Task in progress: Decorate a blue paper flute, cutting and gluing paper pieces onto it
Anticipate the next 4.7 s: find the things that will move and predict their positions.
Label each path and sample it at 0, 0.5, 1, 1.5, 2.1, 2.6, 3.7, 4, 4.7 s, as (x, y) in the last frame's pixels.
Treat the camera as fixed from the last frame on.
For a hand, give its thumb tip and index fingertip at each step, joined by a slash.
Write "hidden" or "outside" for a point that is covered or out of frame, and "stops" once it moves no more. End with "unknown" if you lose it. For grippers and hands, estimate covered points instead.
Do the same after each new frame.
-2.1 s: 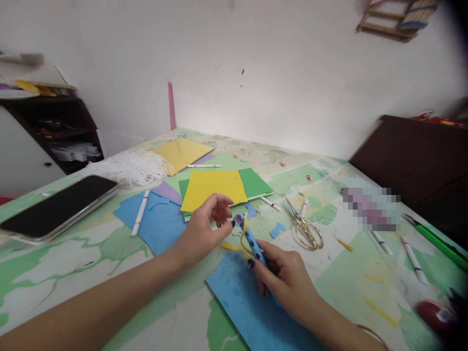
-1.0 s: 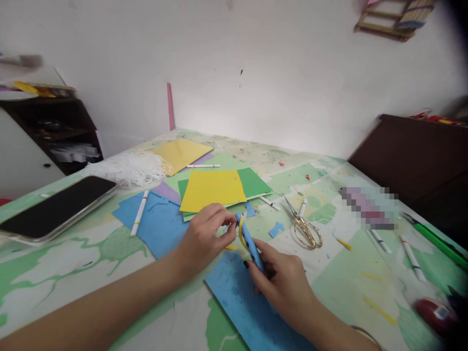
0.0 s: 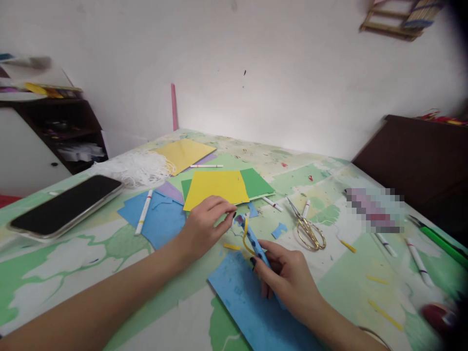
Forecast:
blue paper flute: (258, 251) (256, 249) (256, 251) (260, 247) (268, 239) (273, 235) (287, 222) (287, 224) (268, 251)
left hand: (232, 213)/(237, 212) (235, 218)/(239, 219) (224, 211)/(230, 215) (217, 201)/(218, 213) (242, 226)/(242, 227) (243, 231)/(245, 233) (244, 223)/(245, 226) (241, 223)/(259, 222) (261, 221)/(264, 215)
right hand: (254, 259)/(247, 248) (256, 259)/(248, 248) (254, 262)/(246, 258) (255, 252)/(247, 247) (260, 244)/(259, 237) (263, 239)/(265, 234) (280, 225)/(281, 216) (278, 229)/(285, 221) (255, 263)/(261, 247)

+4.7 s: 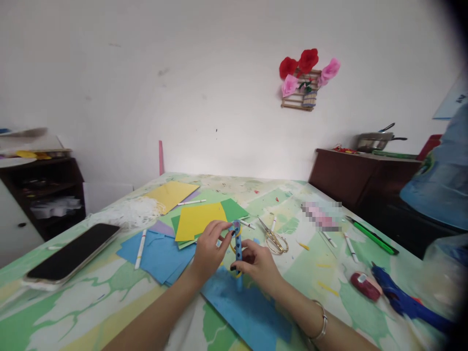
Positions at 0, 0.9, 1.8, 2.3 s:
blue paper flute: (238, 253) (238, 256) (253, 235) (256, 236)
left hand: (230, 232)/(233, 228) (231, 233)/(234, 227) (223, 236)/(227, 229) (214, 233)/(222, 224)
right hand: (231, 264)/(235, 253) (231, 264)/(234, 253) (248, 241)/(248, 230) (255, 239)/(254, 228)

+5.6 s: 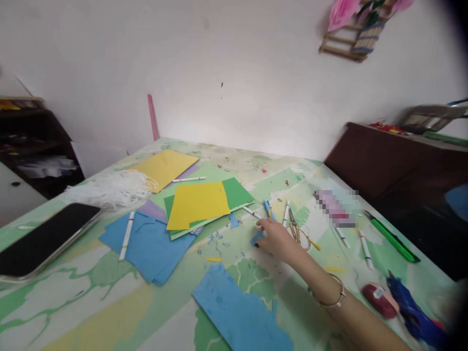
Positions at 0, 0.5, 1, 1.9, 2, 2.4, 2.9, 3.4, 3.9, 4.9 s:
notched blue paper sheet: (240, 314) (240, 314) (240, 314) (238, 281) (242, 287) stops
small blue paper scrap: (257, 238) (255, 241) (259, 238) (254, 257) (253, 261) (254, 256) (248, 253) (244, 251) (247, 256) (252, 257)
right hand: (262, 242)/(256, 232) (265, 244)/(264, 240) (270, 242)/(263, 236) (255, 260)/(251, 246) (253, 263)/(252, 250) (254, 255)/(257, 252) (250, 254)/(250, 252) (252, 256)/(247, 251) (251, 256)/(249, 254) (256, 257)/(257, 257)

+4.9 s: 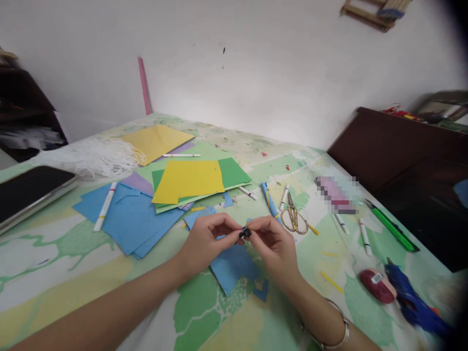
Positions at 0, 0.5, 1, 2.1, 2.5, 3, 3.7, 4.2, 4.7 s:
gold-handled scissors: (292, 212) (292, 212) (292, 212) (297, 214) (315, 204) (253, 243) stops
small blue paper scrap: (245, 232) (245, 232) (245, 229) (255, 222) stops
left hand: (243, 233)/(243, 234) (243, 230)/(242, 234) (245, 233)/(242, 239) (240, 220)/(242, 223) (236, 216)/(236, 219) (237, 217)/(238, 218) (239, 220)/(240, 219) stops
right hand: (249, 233)/(250, 232) (248, 231)/(247, 226) (246, 232)/(251, 240) (297, 225)/(305, 217) (302, 206)/(308, 204) (237, 244)/(257, 252) (242, 240)/(258, 254) stops

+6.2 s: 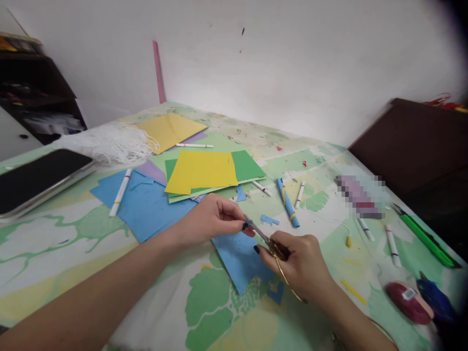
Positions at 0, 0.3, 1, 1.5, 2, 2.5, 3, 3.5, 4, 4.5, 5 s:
tiny blue paper piece: (247, 222) (246, 225) (247, 225) (246, 223) (245, 224) (244, 224) (245, 221) (247, 211) (248, 214) stops
left hand: (247, 227)/(254, 230) (245, 228)/(252, 230) (245, 226)/(249, 228) (245, 225)/(248, 229) (243, 227)/(247, 231) (240, 228)/(243, 231) (246, 223)/(245, 225) (251, 212)/(251, 215) (249, 216)/(249, 221) (249, 217)/(249, 223) (248, 218)/(248, 224)

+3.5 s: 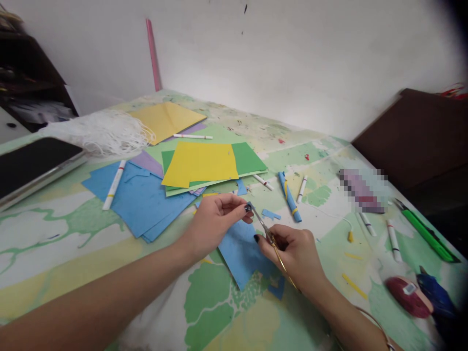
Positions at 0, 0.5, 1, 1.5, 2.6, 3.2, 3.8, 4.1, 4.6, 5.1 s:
gold-handled scissors: (271, 239) (277, 240) (278, 241) (278, 240) (284, 236) (282, 246) (281, 247) (281, 246) (279, 246) (280, 239)
left hand: (254, 207)/(253, 210) (251, 210)/(251, 216) (251, 212)/(251, 218) (251, 213)/(250, 220) (239, 201)/(242, 207) (245, 213)/(242, 220) (245, 213)/(244, 219) (246, 213)/(244, 218) (247, 212)/(243, 218) (247, 210)/(246, 214)
right hand: (260, 236)/(279, 253) (265, 240)/(287, 252) (267, 241)/(292, 253) (266, 240)/(292, 253) (269, 239)/(293, 251) (266, 256)/(295, 259) (264, 257)/(295, 258) (264, 256)/(293, 259) (262, 255)/(294, 261) (266, 241)/(287, 253)

